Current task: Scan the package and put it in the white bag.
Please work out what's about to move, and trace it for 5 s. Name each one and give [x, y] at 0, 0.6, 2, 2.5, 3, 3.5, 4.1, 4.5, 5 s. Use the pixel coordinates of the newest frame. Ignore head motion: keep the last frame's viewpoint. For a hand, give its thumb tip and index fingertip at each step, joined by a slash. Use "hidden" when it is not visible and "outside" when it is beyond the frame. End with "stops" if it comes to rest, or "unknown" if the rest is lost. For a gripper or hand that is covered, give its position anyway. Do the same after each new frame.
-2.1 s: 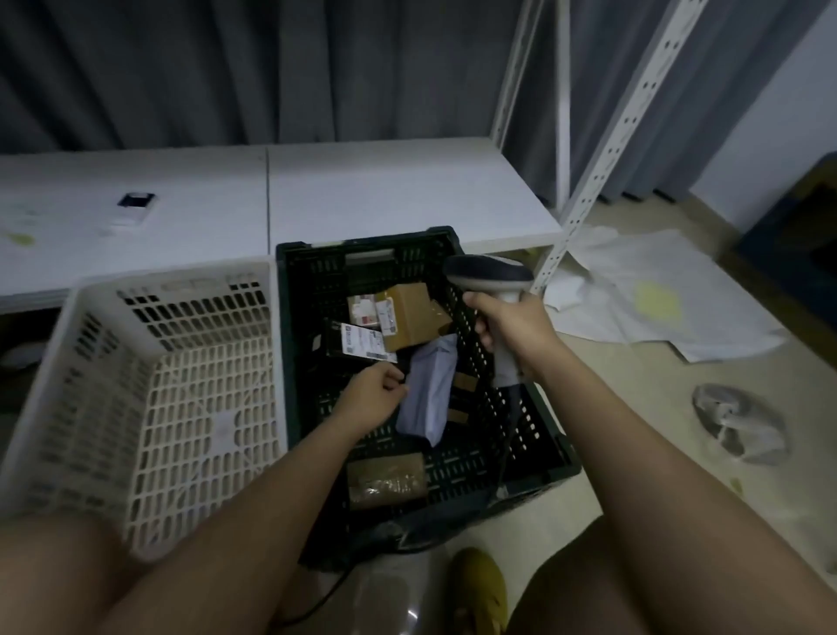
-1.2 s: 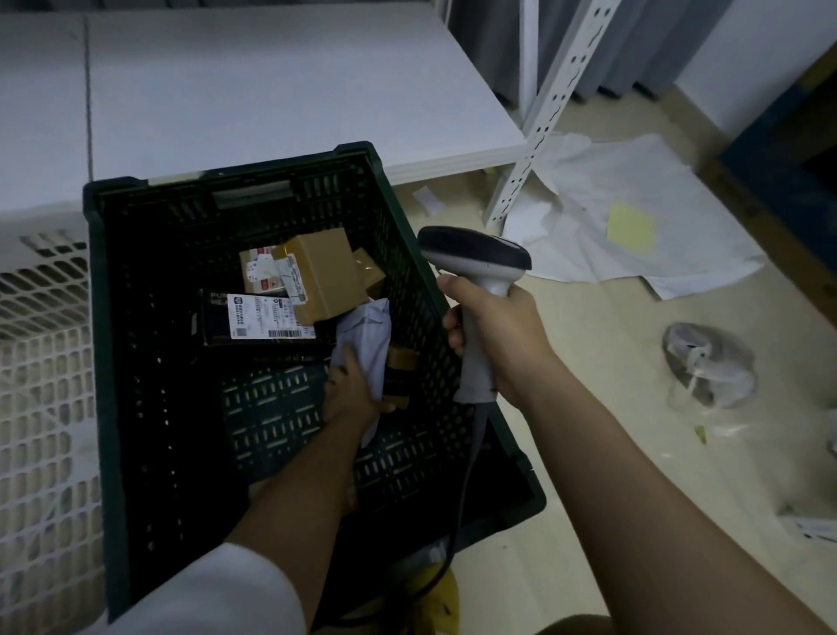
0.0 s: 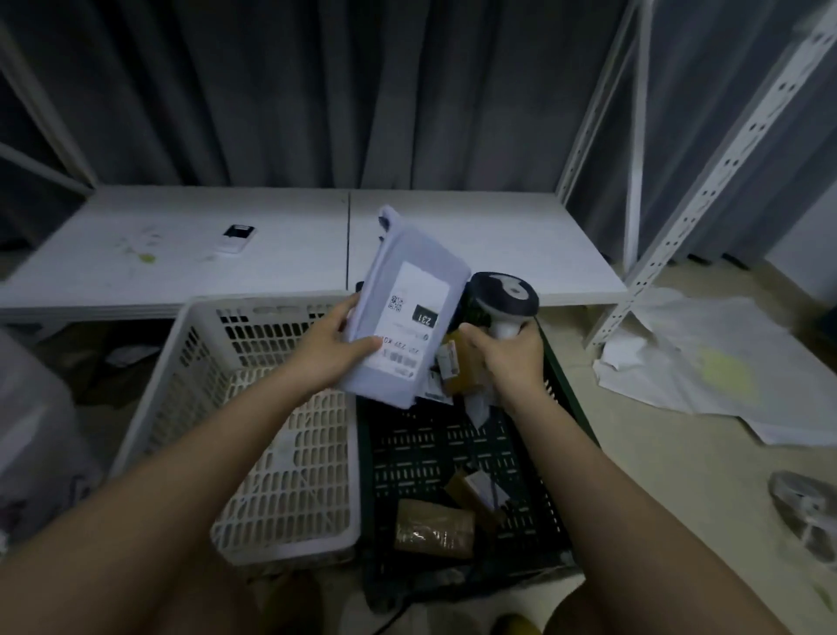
handheld barcode scanner: [502, 322] [401, 351] [441, 330] [440, 334] [435, 330] [178, 157] outside outside [244, 210]
lavender plastic mailer: [404, 312] [338, 409] [343, 323] [342, 323] [329, 309] outside hidden outside outside
left hand: [379, 336]/[366, 297] [357, 356]/[328, 313] [334, 338]/[321, 326] [335, 338]/[320, 325] [324, 326]/[310, 314] outside unknown
right hand: [459, 325]/[491, 316] [363, 395]/[378, 353] [396, 334]/[413, 353] [400, 339]/[421, 362] [394, 337]/[411, 354] [95, 163]/[136, 192] outside outside [183, 237]/[220, 235]

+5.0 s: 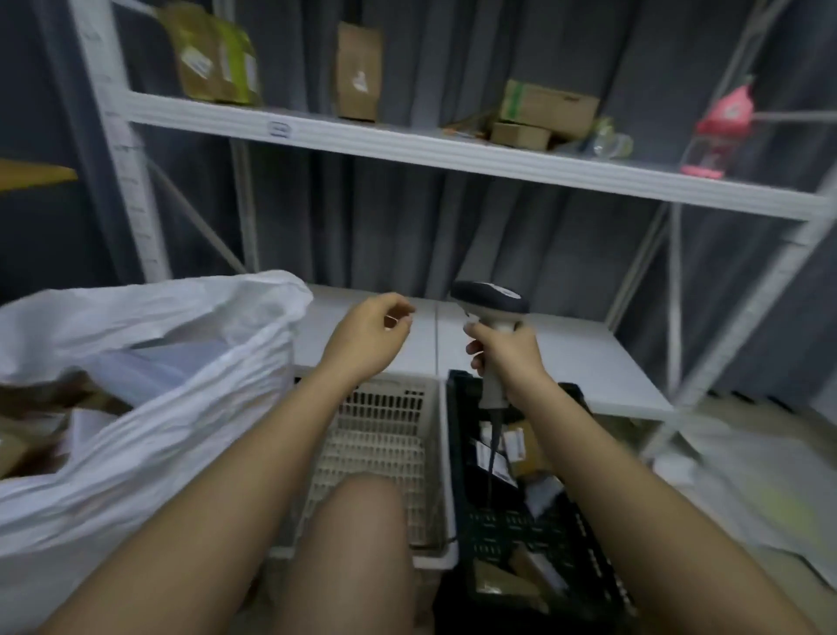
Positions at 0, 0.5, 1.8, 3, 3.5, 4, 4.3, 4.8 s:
handheld barcode scanner: [494, 321] [679, 471] [633, 466] [582, 412] [558, 399] [542, 415] [549, 422] [555, 423]
small cardboard box with black tape: [539, 572] [539, 572] [559, 553] [524, 404] [500, 400] [459, 385] [456, 380] [456, 378]
left hand: [408, 314]/[415, 307] [561, 473]/[562, 470] [550, 537]/[532, 534] [524, 418]/[506, 411] [482, 405]/[474, 387] [447, 390]/[442, 382] [447, 387]/[434, 378] [447, 385]/[431, 377]
right hand: [467, 329]/[474, 330] [646, 468]/[659, 477] [613, 466]/[617, 473] [554, 386]/[565, 401] [526, 397]/[537, 395] [517, 413]/[527, 421] [520, 420]/[534, 434] [527, 421]/[542, 436]

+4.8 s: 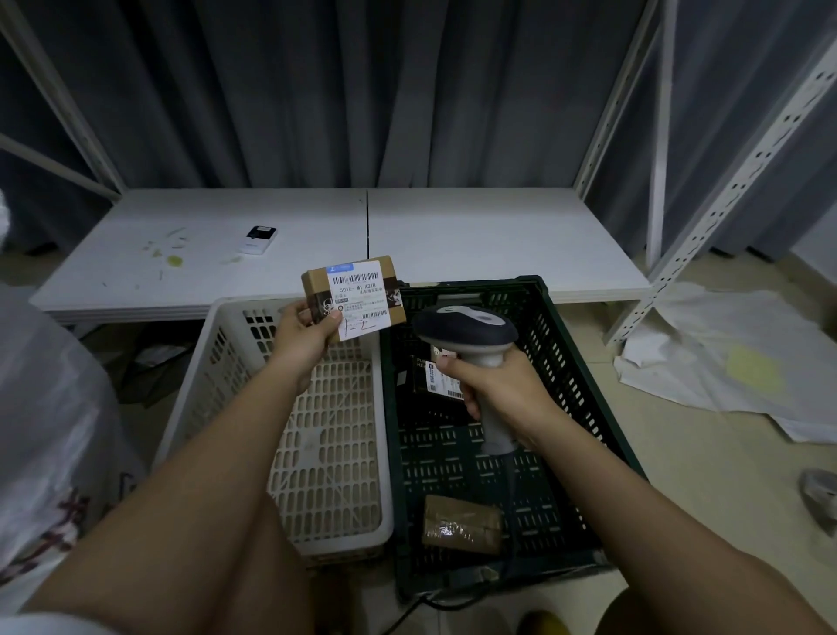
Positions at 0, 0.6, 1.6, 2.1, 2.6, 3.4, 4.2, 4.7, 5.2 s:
handheld barcode scanner: [477, 356] [293, 246] outside outside [438, 144] [623, 402] [542, 392] [557, 367] [460, 276]
small cardboard box with black tape: [354, 299] [152, 218] outside outside stops
clear-taped brown box with yellow-cornered label: [462, 525] [462, 525] [462, 525] [462, 525] [462, 525] [462, 525] [470, 526] [490, 409] [338, 282]
left hand: [336, 314]/[318, 303] [69, 271]/outside outside outside [225, 124]/[226, 69] [504, 405]/[499, 390] [454, 532]/[472, 487] [488, 423]/[458, 385] [316, 307]/[269, 273]
right hand: [438, 359]/[460, 378] [231, 252]/[252, 278] outside outside [361, 157]/[379, 184] [584, 396]/[594, 415] [522, 391]/[525, 402] [534, 361]/[533, 369] [415, 280]/[431, 279]

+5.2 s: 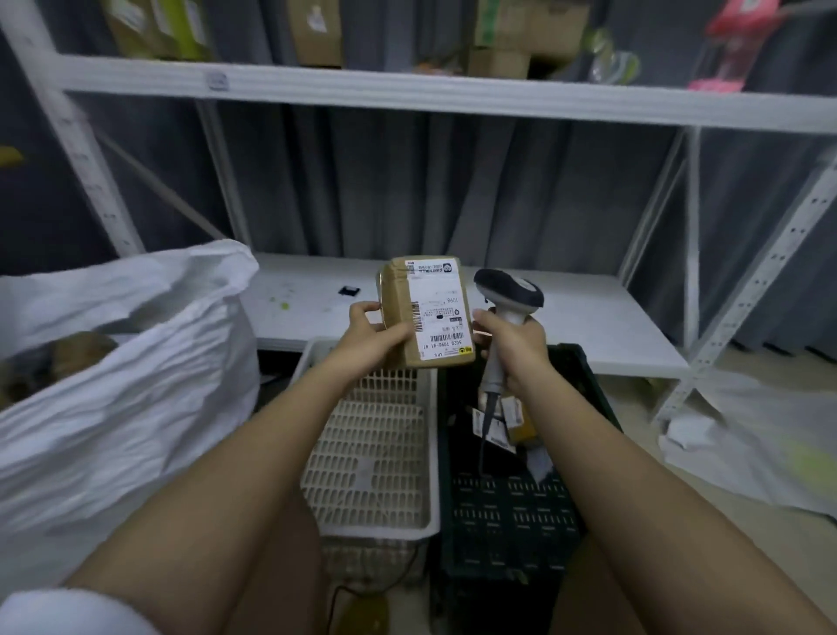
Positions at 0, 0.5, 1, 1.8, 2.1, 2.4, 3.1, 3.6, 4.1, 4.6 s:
handheld barcode scanner: [506, 314] [379, 246] [315, 201] [335, 168] [346, 194] [378, 205] [363, 213] [364, 223] [372, 252] [300, 221]
clear-taped brown box with yellow-cornered label: [426, 312] [228, 214] [102, 159] [79, 135] [109, 159] [192, 224] [231, 270] [234, 221] [248, 227] [125, 180]
left hand: [412, 324]/[382, 303] [236, 246]/[204, 229] [145, 208]/[90, 172] [142, 198]/[60, 142] [138, 197]/[104, 191] [192, 249]/[161, 215] [255, 288]/[237, 255] [255, 246]/[239, 230] [261, 249]/[251, 238] [167, 221]/[165, 207]
right hand: [476, 314]/[486, 315] [330, 231]/[354, 240] [243, 182]/[288, 193] [259, 149]/[292, 156] [273, 186]/[304, 183] [316, 198]/[346, 192] [308, 206]/[334, 205] [315, 233]/[336, 245] [326, 264]/[345, 281] [248, 226]/[266, 245]

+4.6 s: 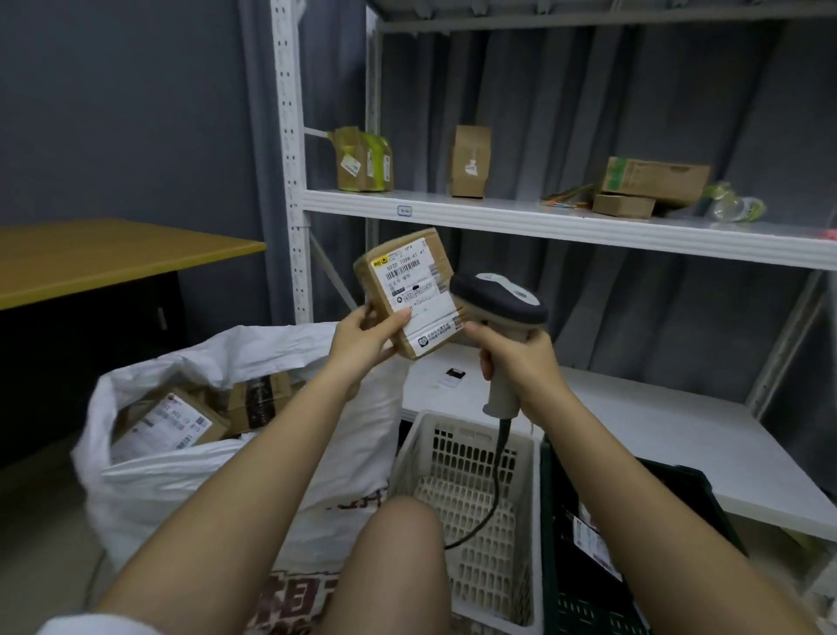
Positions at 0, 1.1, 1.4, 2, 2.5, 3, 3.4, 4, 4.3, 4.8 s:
handheld barcode scanner: [502, 327] [370, 329] [378, 333] [457, 353] [717, 470] [750, 521] [728, 517] [740, 535] [730, 525] [718, 562]
clear-taped brown box with yellow-cornered label: [411, 293] [260, 386] [258, 396] [247, 385] hidden hidden hidden hidden hidden hidden
cardboard box with orange-yellow tape: [617, 533] [617, 533] [617, 533] [617, 533] [617, 533] [617, 533] [624, 539] [622, 536] [627, 511] [621, 529]
left hand: [405, 314]/[398, 304] [275, 385]/[243, 357] [237, 383]/[244, 363] [370, 355]/[369, 335] [599, 432]/[595, 418] [633, 504]/[616, 490] [658, 529]/[609, 509] [655, 527]/[599, 492] [652, 521]/[616, 476] [639, 576]/[624, 493]
right hand: [467, 326]/[477, 340] [342, 329]/[353, 336] [353, 333]/[361, 342] [430, 352]/[437, 358] [681, 460]/[694, 473] [722, 509]/[730, 522] [702, 506]/[705, 517] [715, 521]/[716, 531] [702, 508]/[705, 513] [678, 536]/[693, 537]

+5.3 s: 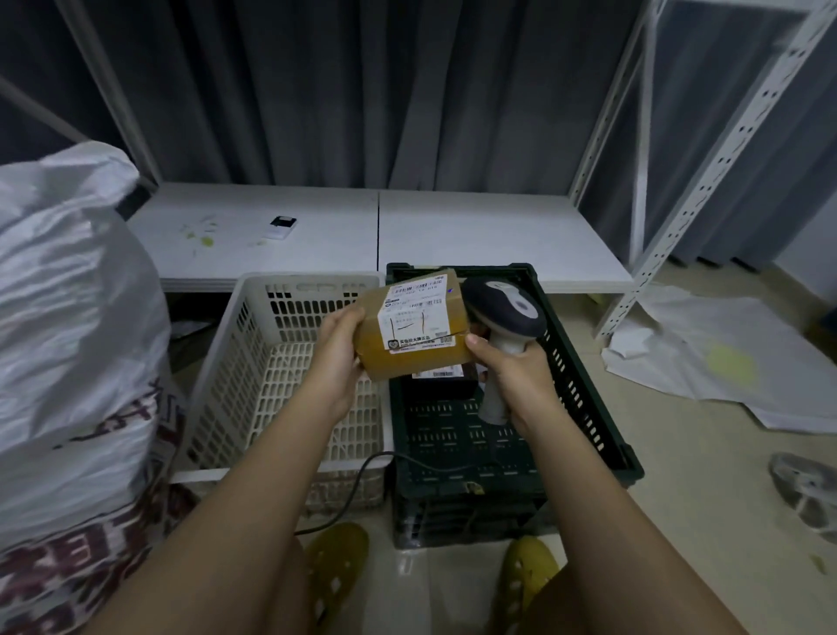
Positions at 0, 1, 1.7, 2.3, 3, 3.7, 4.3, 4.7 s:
handheld barcode scanner: [505, 336] [473, 331] [468, 349] [450, 338] [56, 161] outside [56, 247] [233, 244]
cardboard box with orange-yellow tape: [412, 323] [365, 325] [361, 331] [343, 314] outside outside outside outside
left hand: [359, 310]/[368, 310] [356, 361]/[320, 309] [354, 365]/[314, 313] [342, 347]/[285, 302] outside outside outside outside
right hand: [464, 339]/[474, 325] [440, 328]/[449, 335] [432, 363]/[453, 372] [414, 350]/[431, 358] outside/[8, 189] outside outside/[50, 265] [161, 266]/[202, 257]

